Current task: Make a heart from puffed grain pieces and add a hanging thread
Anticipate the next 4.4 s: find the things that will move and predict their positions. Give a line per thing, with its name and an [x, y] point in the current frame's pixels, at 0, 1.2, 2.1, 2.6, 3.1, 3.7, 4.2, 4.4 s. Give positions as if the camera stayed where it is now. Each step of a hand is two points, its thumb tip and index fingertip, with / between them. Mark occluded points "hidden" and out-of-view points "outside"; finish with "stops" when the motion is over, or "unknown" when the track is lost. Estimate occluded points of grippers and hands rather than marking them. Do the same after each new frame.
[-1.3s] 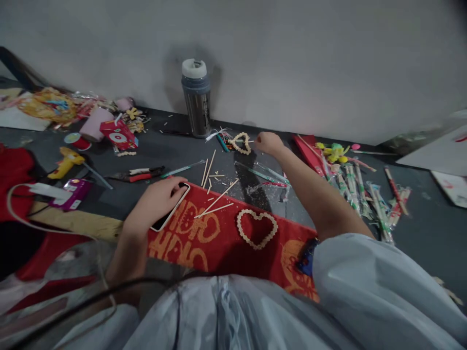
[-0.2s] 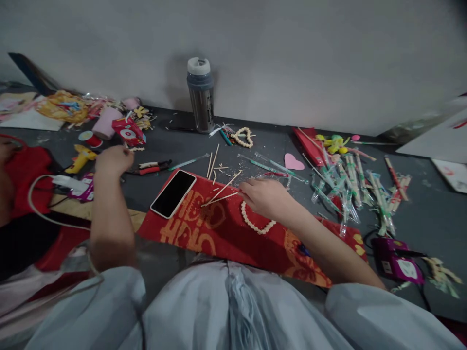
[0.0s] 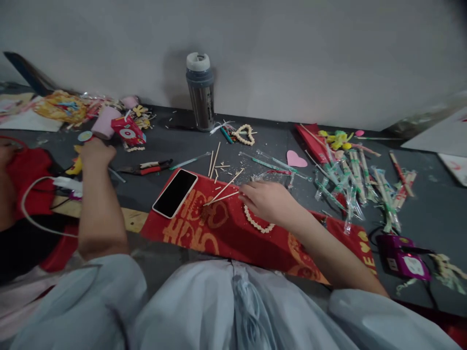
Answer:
red thread spool: [87, 138] [124, 139] [246, 203] [234, 209] [228, 210] [227, 212] stops
left hand: [119, 149]/[101, 147] [143, 142]/[131, 133] [243, 207]/[249, 193] [234, 211]/[241, 202] [229, 217]/[232, 221] [233, 219]/[232, 222] [229, 214]/[229, 217] [229, 211]/[230, 211]
right hand: [243, 195]/[244, 198] [243, 186]/[242, 190] [249, 207]/[242, 198] [256, 215]/[255, 220] [260, 230]/[259, 232] [272, 219]/[269, 222] [271, 206]/[266, 208] [268, 200]/[264, 203]

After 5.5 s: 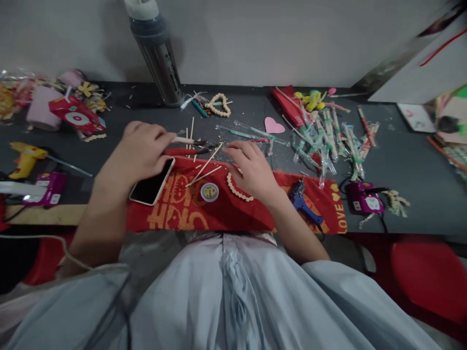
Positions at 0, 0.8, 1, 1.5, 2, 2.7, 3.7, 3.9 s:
red-handled shears: [179, 147] [250, 156] [255, 158] [253, 157] [259, 156] [280, 191] [251, 209] [252, 214]
left hand: [165, 155]/[173, 141] [248, 164]/[254, 162] [232, 165]/[229, 159] [241, 175]/[239, 177] [249, 167]/[244, 172] [224, 181]/[217, 183] [240, 170]/[233, 171] [242, 184]/[232, 188]
right hand: [229, 163]/[219, 153] [240, 173]/[244, 164] [251, 168]/[250, 170] [255, 165]/[257, 157] [249, 163]/[246, 165] [272, 211]/[278, 214] [253, 229]/[257, 231] [254, 234]/[258, 235]

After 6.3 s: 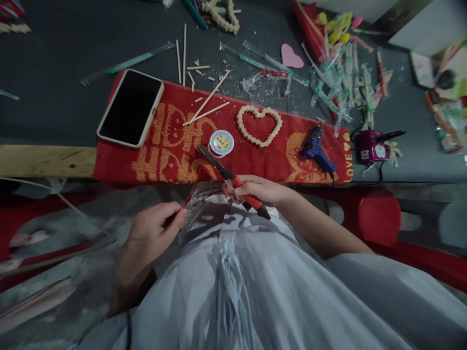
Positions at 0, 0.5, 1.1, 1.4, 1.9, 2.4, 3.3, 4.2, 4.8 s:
left hand: [184, 209]/[178, 225] [173, 208]/[166, 223] [201, 164]/[191, 144] [212, 156]/[207, 160] [210, 150]/[202, 166] [211, 150]/[200, 166] [208, 155]/[202, 169] [208, 159]/[199, 174] [203, 154]/[198, 171]
right hand: [231, 193]/[237, 196] [226, 193]/[232, 197] [229, 198]/[234, 201] [235, 202]/[237, 205] [245, 189]/[241, 200] [248, 196]/[235, 208] [255, 196]/[243, 204] [251, 191]/[243, 206] [235, 207]/[236, 210]

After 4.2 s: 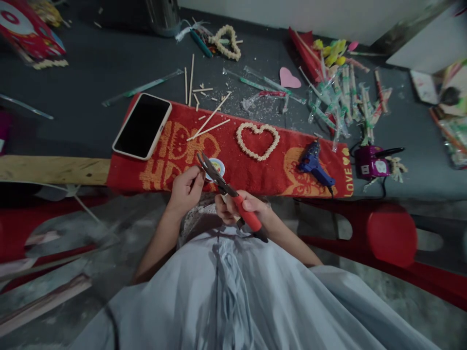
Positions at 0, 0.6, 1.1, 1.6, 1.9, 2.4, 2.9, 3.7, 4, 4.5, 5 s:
red-handled shears: [230, 193] [226, 198] [221, 195] [234, 200] [236, 194] [232, 193] [231, 197] [229, 193] [229, 192] [229, 194] [228, 198]
left hand: [208, 172]/[200, 185] [203, 169]/[199, 182] [206, 170]/[202, 174] [206, 169]/[202, 180] [205, 170]/[198, 186] stops
right hand: [245, 204]/[238, 217] [229, 219]/[232, 220] [220, 217]/[235, 216] [237, 216]/[240, 222] [258, 208]/[245, 218] [246, 201]/[241, 216] [245, 207]/[236, 220] [240, 203]/[231, 221] [239, 208]/[228, 220] [241, 214]/[232, 219] [236, 215]/[230, 217]

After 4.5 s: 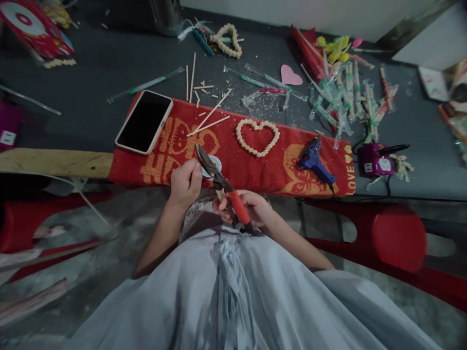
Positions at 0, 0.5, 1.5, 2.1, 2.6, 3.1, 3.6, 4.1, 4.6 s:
red-handled shears: [226, 188] [225, 191] [227, 185] [228, 185] [230, 187] [228, 186] [226, 189] [215, 197] [215, 196]
right hand: [237, 207]/[228, 212] [232, 207]/[227, 210] [228, 205]/[232, 201] [235, 211]/[232, 201] [236, 208]/[236, 206] [252, 182]/[234, 204] [239, 208]/[231, 210] [215, 219]/[224, 217] [217, 218]/[224, 218]

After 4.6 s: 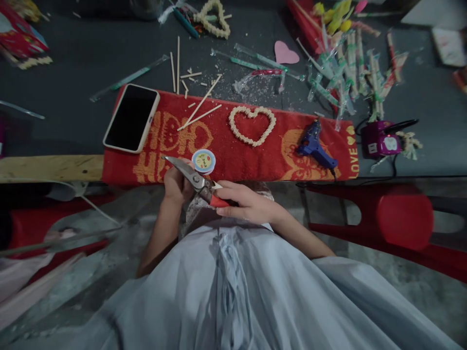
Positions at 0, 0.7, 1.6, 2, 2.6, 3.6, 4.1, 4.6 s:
red-handled shears: [209, 192] [223, 184] [217, 188] [223, 184] [217, 182] [220, 183] [223, 181] [223, 185]
left hand: [189, 170]/[190, 175] [194, 165]/[186, 177] [192, 165]/[186, 177] [195, 164]/[189, 178] [183, 158]/[188, 164] [193, 167]/[196, 175] [195, 166]/[199, 177] [197, 168]/[199, 176]
right hand: [211, 214]/[220, 212] [246, 208]/[230, 205] [230, 209]/[220, 208] [250, 209]/[229, 208] [228, 200]/[220, 201] [239, 197]/[226, 205] [234, 202]/[223, 203] [232, 207]/[222, 205]

